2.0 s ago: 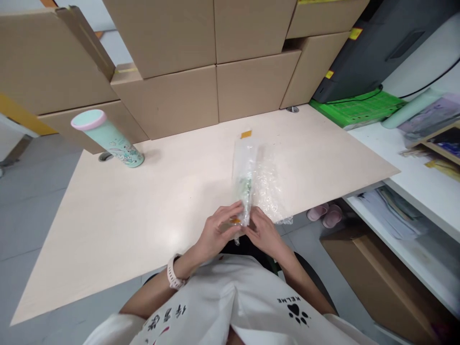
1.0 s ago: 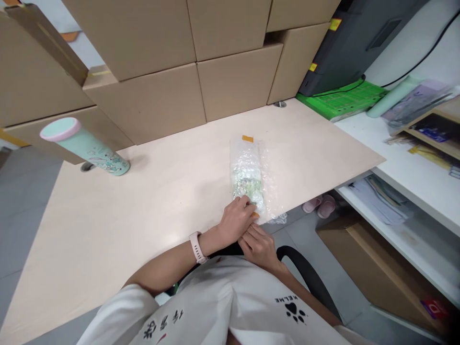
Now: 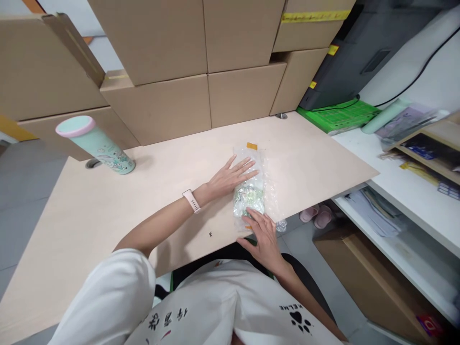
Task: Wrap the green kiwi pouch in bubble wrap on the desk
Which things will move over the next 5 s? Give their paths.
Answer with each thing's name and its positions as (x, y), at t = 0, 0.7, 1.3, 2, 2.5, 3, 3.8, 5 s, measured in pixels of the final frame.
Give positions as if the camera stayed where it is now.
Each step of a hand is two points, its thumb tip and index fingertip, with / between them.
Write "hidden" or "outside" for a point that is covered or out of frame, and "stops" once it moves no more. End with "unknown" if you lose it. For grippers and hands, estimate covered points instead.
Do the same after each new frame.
green kiwi pouch: (249, 200) (252, 196) (223, 193) (218, 192) (218, 194) (210, 189) (210, 198) (217, 194)
clear bubble wrap sheet: (253, 189) (254, 194) (226, 194) (220, 191) (223, 195) (218, 179) (245, 167) (250, 177)
left hand: (233, 178)/(256, 171) (245, 180)/(250, 174) (209, 183)/(223, 186) (226, 205)/(215, 178) (203, 196)/(198, 182) (201, 191)/(205, 184) (192, 195)/(177, 171) (205, 197)/(205, 188)
right hand: (239, 236)/(241, 218) (243, 233)/(243, 221) (221, 223)/(215, 211) (218, 214)/(216, 182) (245, 186)/(244, 183) (223, 181)/(224, 184) (275, 159)/(273, 160) (229, 184)/(236, 190)

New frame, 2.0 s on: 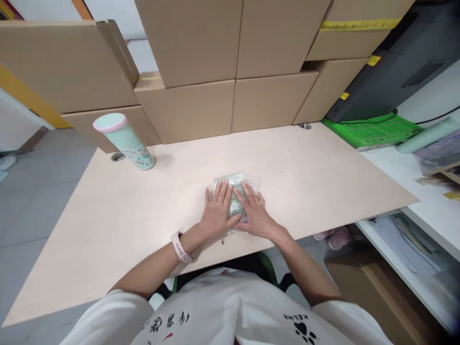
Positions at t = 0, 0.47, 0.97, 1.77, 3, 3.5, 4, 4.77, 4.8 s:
green kiwi pouch: (234, 199) (234, 201) (228, 196) (226, 205) (234, 201) (234, 203) (233, 204) (242, 203) (241, 204)
clear bubble wrap sheet: (236, 198) (240, 203) (239, 187) (273, 180) (271, 188) stops
left hand: (241, 213)/(233, 184) (220, 201)/(215, 186) (219, 197)/(223, 189) (208, 199)/(196, 173) (221, 203)/(221, 193) (221, 205)/(226, 198) unknown
right hand: (231, 221)/(233, 189) (263, 197)/(262, 193) (246, 191)/(246, 194) (312, 177)/(307, 176) (248, 193)/(253, 199) (241, 200)/(241, 195) (237, 196)/(241, 186) (247, 195)/(243, 189) (246, 196)/(242, 190)

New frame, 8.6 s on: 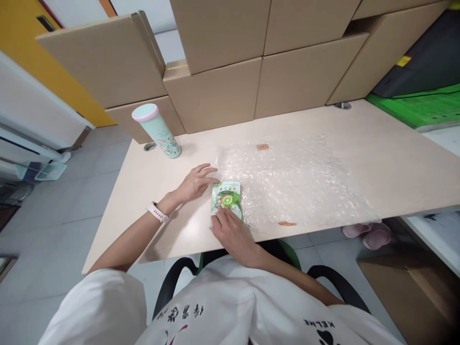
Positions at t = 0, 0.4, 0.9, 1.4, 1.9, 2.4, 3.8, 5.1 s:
green kiwi pouch: (226, 201) (230, 202) (242, 206) (267, 196) (265, 197) (252, 211) (293, 199) (313, 184)
clear bubble wrap sheet: (289, 183) (283, 181) (278, 178) (271, 174) (268, 174) (289, 190) (308, 181) (305, 172)
left hand: (206, 185)/(219, 183) (213, 184)/(225, 188) (225, 206)/(243, 195) (268, 181)/(253, 185) (263, 176)/(263, 171) (264, 204)/(271, 184) (303, 234)/(314, 217) (312, 225)/(330, 202)
right hand: (212, 226)/(213, 220) (232, 222)/(226, 220) (256, 219)/(249, 221) (289, 194)/(285, 193) (285, 192)/(286, 198) (271, 219)/(260, 215) (305, 224)/(298, 223) (328, 198)/(316, 213)

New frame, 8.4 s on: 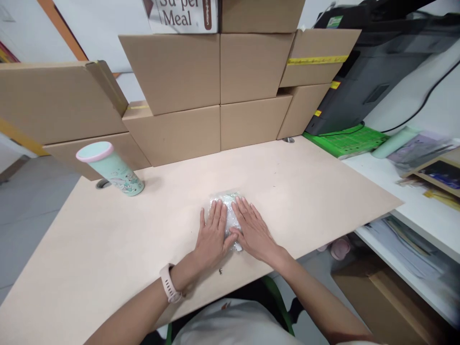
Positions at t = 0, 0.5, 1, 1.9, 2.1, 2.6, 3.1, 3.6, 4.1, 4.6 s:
green kiwi pouch: (229, 218) (228, 215) (229, 223) (223, 232) (226, 232) (221, 237) (224, 233) (213, 234) (204, 236) (196, 236)
clear bubble wrap sheet: (229, 218) (228, 215) (229, 221) (213, 204) (232, 210) (249, 180) (243, 205) stops
left hand: (235, 232)/(228, 205) (238, 233)/(230, 206) (215, 234)/(214, 220) (209, 228)/(211, 221) (195, 219)/(186, 203) (213, 237)/(216, 232) (210, 229)/(211, 219) (188, 219)/(187, 209) (185, 229)/(192, 211) (178, 228)/(182, 210)
right hand: (232, 227)/(233, 203) (230, 228)/(230, 203) (246, 233)/(247, 227) (241, 235)/(238, 221) (256, 224)/(251, 216) (286, 205)/(283, 196) (233, 236)/(234, 232) (225, 241)/(224, 227) (212, 244)/(210, 224) (207, 247)/(199, 238)

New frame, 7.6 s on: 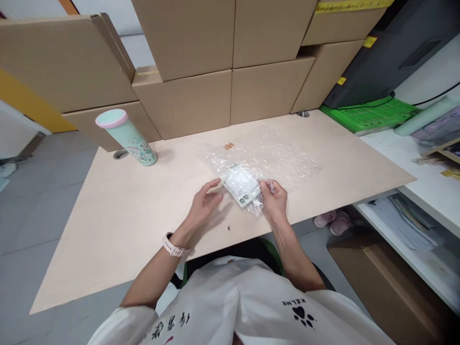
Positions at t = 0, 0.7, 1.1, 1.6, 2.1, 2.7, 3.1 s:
green kiwi pouch: (241, 185) (241, 200) (239, 205) (244, 204) (244, 204) (233, 199) (242, 186)
left hand: (222, 194)/(222, 182) (244, 191)/(243, 195) (250, 192)/(248, 195) (252, 211)/(258, 193) (257, 208)/(259, 195) (225, 208)/(214, 194) (251, 223)/(254, 199)
right hand: (260, 182)/(258, 183) (253, 190)/(251, 186) (247, 202)/(248, 210) (258, 205)/(252, 198) (258, 207)/(253, 204) (234, 237)/(241, 205) (248, 203)/(239, 206)

